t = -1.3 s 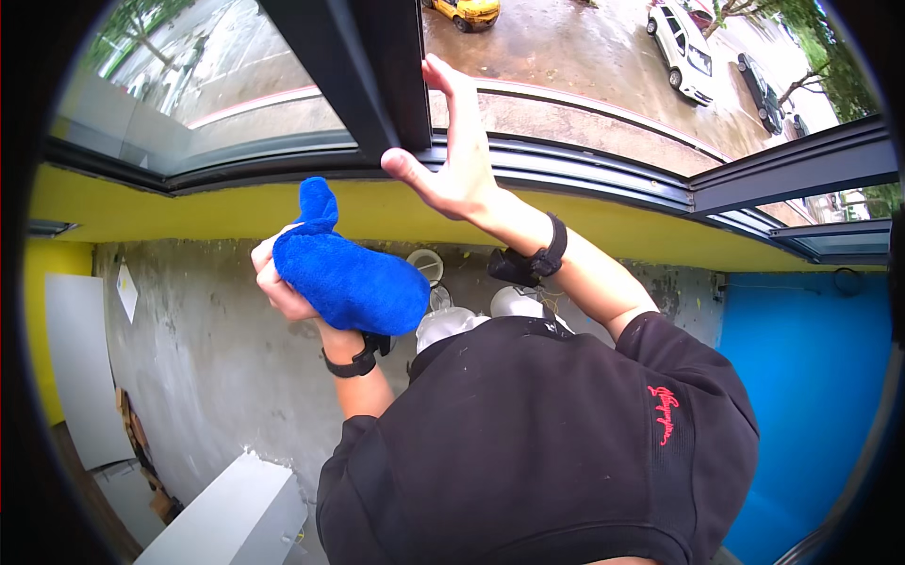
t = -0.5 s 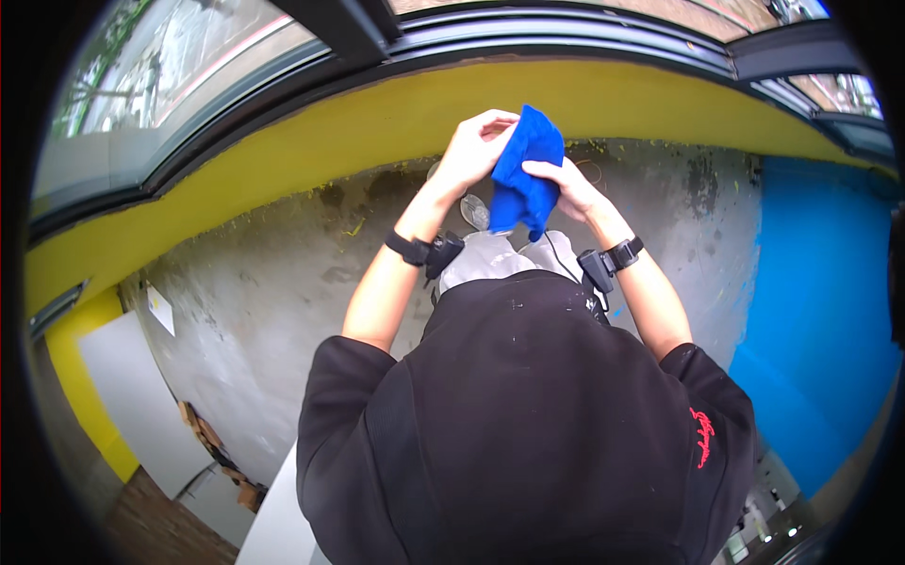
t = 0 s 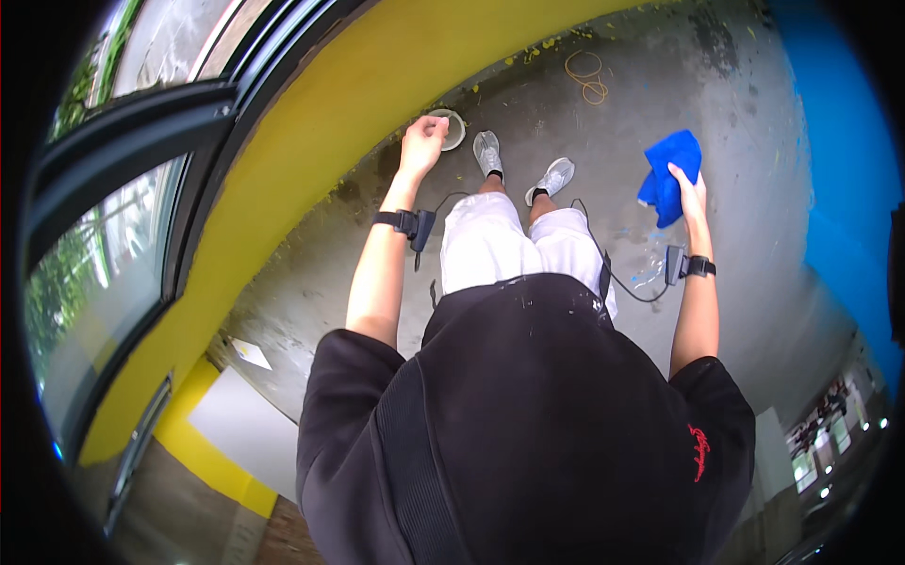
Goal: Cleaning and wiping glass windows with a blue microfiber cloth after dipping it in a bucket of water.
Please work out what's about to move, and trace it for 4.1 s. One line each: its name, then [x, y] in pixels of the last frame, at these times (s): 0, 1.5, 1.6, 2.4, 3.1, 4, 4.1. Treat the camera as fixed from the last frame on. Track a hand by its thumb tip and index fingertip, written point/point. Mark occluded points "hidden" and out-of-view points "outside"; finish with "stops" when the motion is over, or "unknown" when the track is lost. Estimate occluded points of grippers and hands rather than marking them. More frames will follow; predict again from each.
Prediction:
blue microfiber cloth: [670, 175] [614, 255] [620, 257] [694, 296] [732, 268] [758, 229] [759, 227]
small white plastic bucket: [445, 130] [442, 140] [443, 142] [532, 84] [642, 35] [653, 42] [654, 42]
left hand: [445, 121]/[440, 124] [439, 147]/[426, 145] [441, 147]/[429, 145] [529, 78]/[512, 70] [636, 42]/[623, 33] [645, 56]/[632, 48] [645, 56]/[632, 48]
right hand: [671, 162]/[678, 156] [613, 259]/[627, 255] [620, 260]/[634, 257] [691, 298]/[702, 302] [736, 270]/[737, 275] [764, 232]/[765, 237] [765, 231]/[766, 235]

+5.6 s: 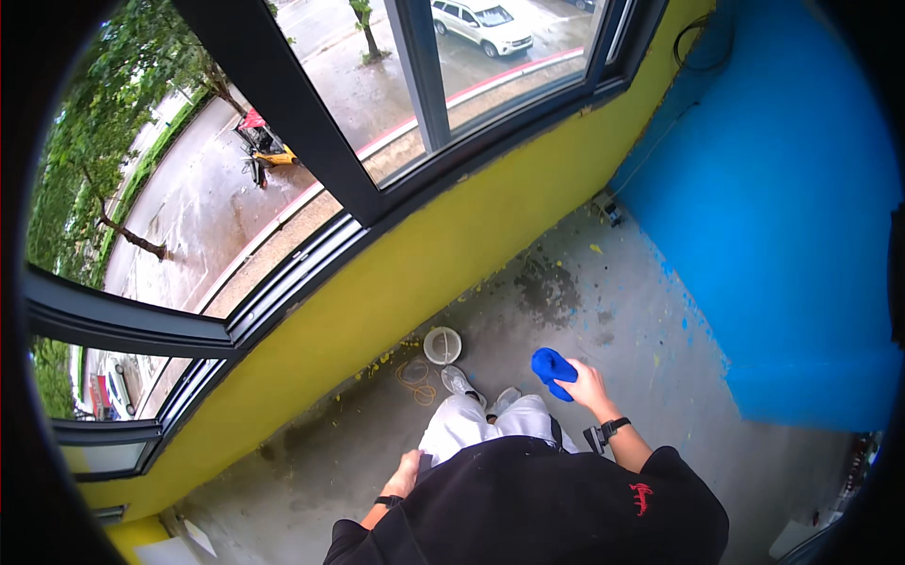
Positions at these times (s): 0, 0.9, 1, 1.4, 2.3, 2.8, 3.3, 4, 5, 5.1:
blue microfiber cloth: [553, 371] [407, 328] [403, 324] [418, 307] [436, 275] [420, 306] [422, 308] [440, 308] [426, 283] [434, 275]
left hand: [419, 439]/[420, 444] [408, 337]/[401, 319] [405, 335]/[397, 318] [419, 318]/[407, 303] [419, 274]/[410, 265] [415, 304]/[404, 296] [405, 302]/[401, 298] [426, 299]/[421, 295] [413, 285]/[405, 272] [417, 272]/[412, 254]
right hand: [556, 381]/[563, 362] [519, 367]/[526, 352] [525, 363]/[529, 355] [565, 327]/[561, 325] [568, 303]/[563, 301] [544, 325]/[537, 322] [575, 375]/[570, 371] [548, 321]/[542, 313] [556, 285]/[550, 283] [525, 274]/[513, 259]

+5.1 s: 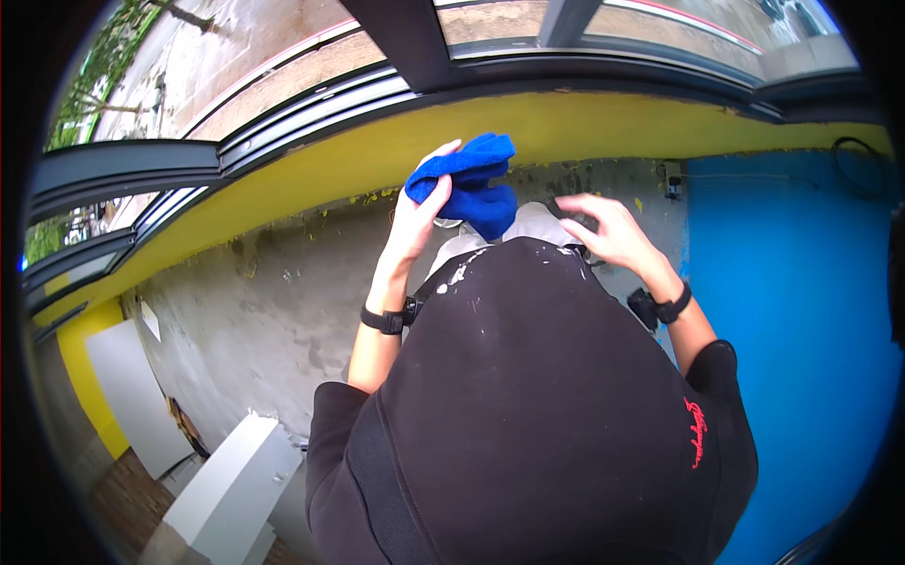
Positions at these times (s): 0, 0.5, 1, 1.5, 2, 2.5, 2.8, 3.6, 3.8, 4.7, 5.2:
blue microfiber cloth: [472, 184] [515, 180] [465, 181] [416, 224] [463, 263] [488, 250] [487, 245] [451, 227] [461, 211] [464, 206] [465, 204]
left hand: [454, 174]/[459, 145] [497, 191]/[501, 158] [448, 225]/[433, 213] [412, 256]/[414, 255] [464, 264]/[456, 267] [492, 252]/[485, 257] [492, 243]/[487, 248] [463, 230]/[454, 230] [467, 216]/[457, 214] [475, 203]/[471, 206] [472, 213]/[470, 215]
right hand: [568, 228]/[565, 202] [540, 165]/[539, 145] [492, 164]/[490, 147] [424, 208]/[425, 194] [467, 248]/[461, 255] [472, 210]/[465, 199] [495, 223]/[480, 209] [462, 205]/[473, 206] [463, 192]/[472, 199] [463, 199]/[464, 193] [474, 207]/[464, 205]

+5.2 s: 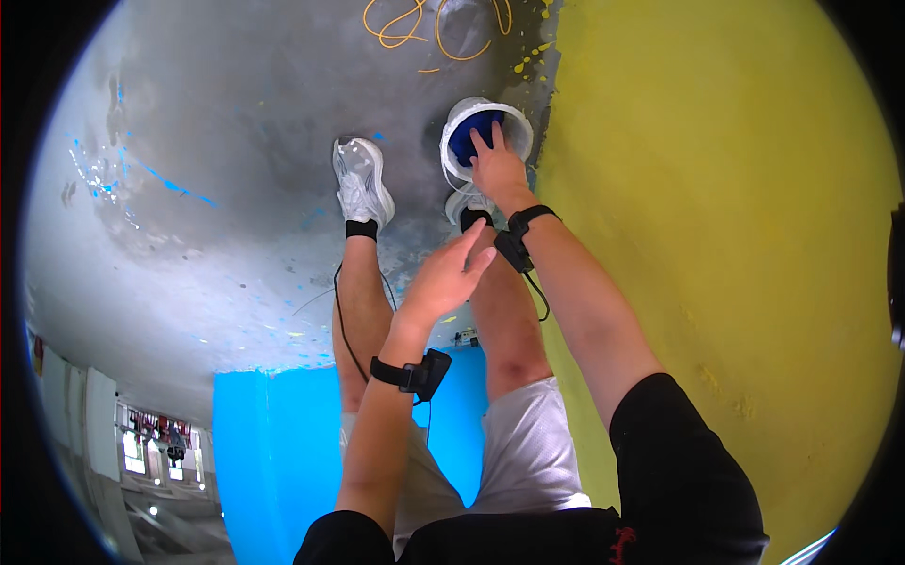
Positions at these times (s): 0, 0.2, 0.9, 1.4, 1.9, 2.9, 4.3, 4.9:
blue microfiber cloth: [477, 137] [475, 134] [480, 138] [479, 147] [505, 197] [488, 172] [488, 141] [488, 176]
left hand: [493, 253]/[479, 218] [501, 259]/[489, 222] [494, 230]/[484, 201] [508, 231]/[507, 214] [481, 179]/[457, 175] [490, 151]/[484, 144] [501, 141]/[478, 125] [504, 145]/[495, 124]
right hand: [472, 160]/[474, 133] [467, 156]/[474, 125] [473, 147]/[471, 135] [504, 172]/[505, 160] [544, 230]/[547, 230] [492, 172]/[498, 169] [465, 174]/[471, 161] [507, 179]/[492, 168]

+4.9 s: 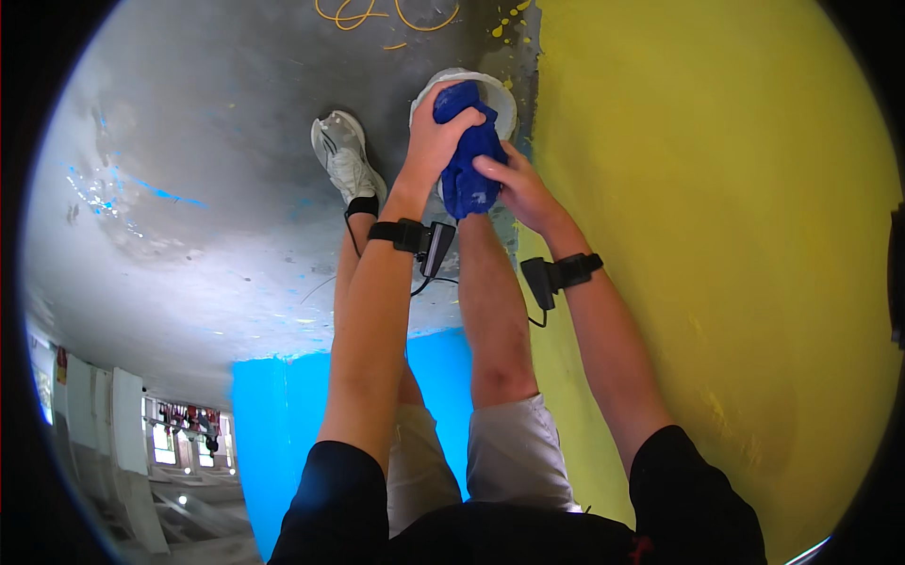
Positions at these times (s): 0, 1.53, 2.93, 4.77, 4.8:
blue microfiber cloth: [470, 148] [468, 106] [462, 165] [475, 187] [475, 185]
left hand: [483, 113]/[474, 90] [488, 112]/[453, 89] [444, 156]/[448, 130] [462, 175]/[508, 148] [461, 174]/[506, 147]
right hand: [490, 150]/[476, 139] [437, 152]/[465, 125] [446, 176]/[459, 142] [454, 213]/[450, 168] [454, 216]/[450, 170]

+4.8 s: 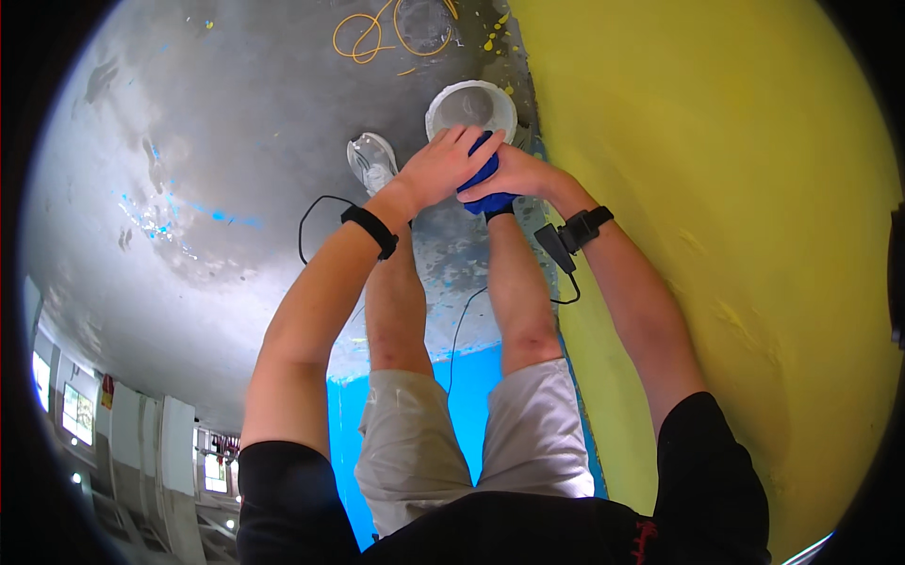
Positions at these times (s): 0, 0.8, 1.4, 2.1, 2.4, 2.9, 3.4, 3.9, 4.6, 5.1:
blue microfiber cloth: [482, 171] [479, 161] [462, 140] [480, 139] [475, 138] [480, 141] [476, 160] [469, 155] [480, 142] [466, 161]
left hand: [470, 164]/[502, 134] [463, 145]/[470, 122] [461, 172]/[472, 122] [476, 156]/[468, 127] [467, 151]/[464, 124] [448, 149]/[459, 115] [450, 151]/[467, 127] [439, 147]/[472, 122] [463, 160]/[469, 127] [442, 157]/[446, 138]
right hand: [467, 197]/[461, 162] [463, 157]/[468, 126] [472, 155]/[472, 125] [485, 155]/[486, 130] [481, 153]/[481, 126] [508, 118]/[482, 126] [474, 170]/[454, 170] [450, 184]/[453, 163] [486, 159]/[494, 139] [491, 143]/[461, 148]

